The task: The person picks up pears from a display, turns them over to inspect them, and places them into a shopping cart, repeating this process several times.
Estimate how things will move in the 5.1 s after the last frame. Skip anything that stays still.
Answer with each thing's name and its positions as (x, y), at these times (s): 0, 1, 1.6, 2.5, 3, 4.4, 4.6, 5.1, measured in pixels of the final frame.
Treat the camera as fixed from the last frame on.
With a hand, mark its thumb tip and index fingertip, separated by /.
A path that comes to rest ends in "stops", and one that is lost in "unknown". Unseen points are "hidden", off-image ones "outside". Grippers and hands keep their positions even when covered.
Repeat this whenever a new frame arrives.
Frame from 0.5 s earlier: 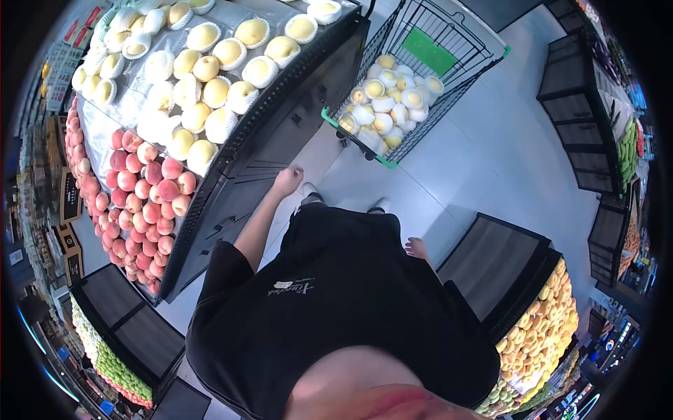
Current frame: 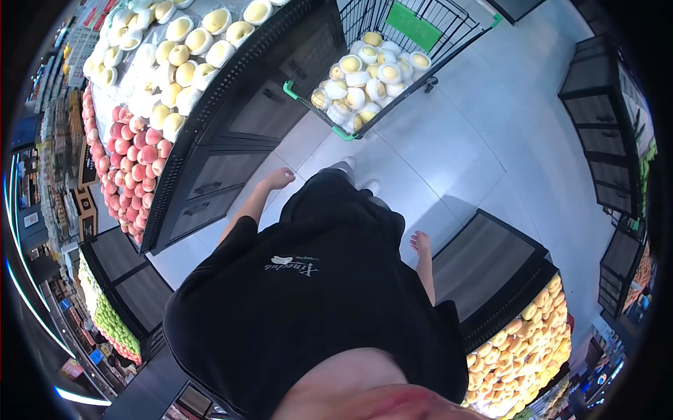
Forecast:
yellow pear in white foam net: (335, 90) (335, 90) (331, 77) (517, 19) outside outside outside outside
yellow pear in white foam net: (390, 73) (390, 73) (386, 66) (541, 31) (536, 15) outside outside outside
left hand: (293, 177)/(291, 175) (337, 96)/(336, 77) (341, 84)/(333, 67) (515, 10)/(519, 8) outside outside outside outside
right hand: (416, 230)/(414, 231) (395, 81)/(387, 63) (384, 76)/(386, 58) (553, 30)/(531, 13) (546, 13)/(528, 5) outside outside outside

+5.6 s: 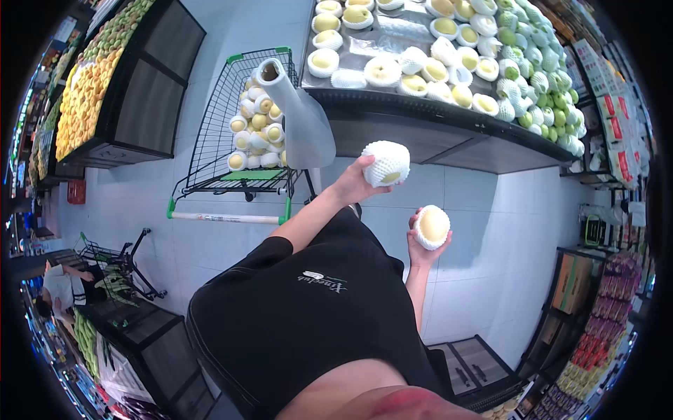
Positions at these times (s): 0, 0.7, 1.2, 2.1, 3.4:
yellow pear in white foam net: (385, 164) (353, 66) (355, 62) (354, 64) (343, 66)
yellow pear in white foam net: (431, 227) (453, 82) (377, 32) (370, 45) (363, 53)
left hand: (371, 156)/(396, 154) (365, 75)/(340, 58) (364, 69)/(336, 57) (359, 84)/(342, 61) (377, 88)/(363, 71)
right hand: (452, 233)/(434, 211) (473, 86)/(442, 77) (367, 50)/(359, 28) (363, 70)/(346, 54) (394, 71)/(400, 68)

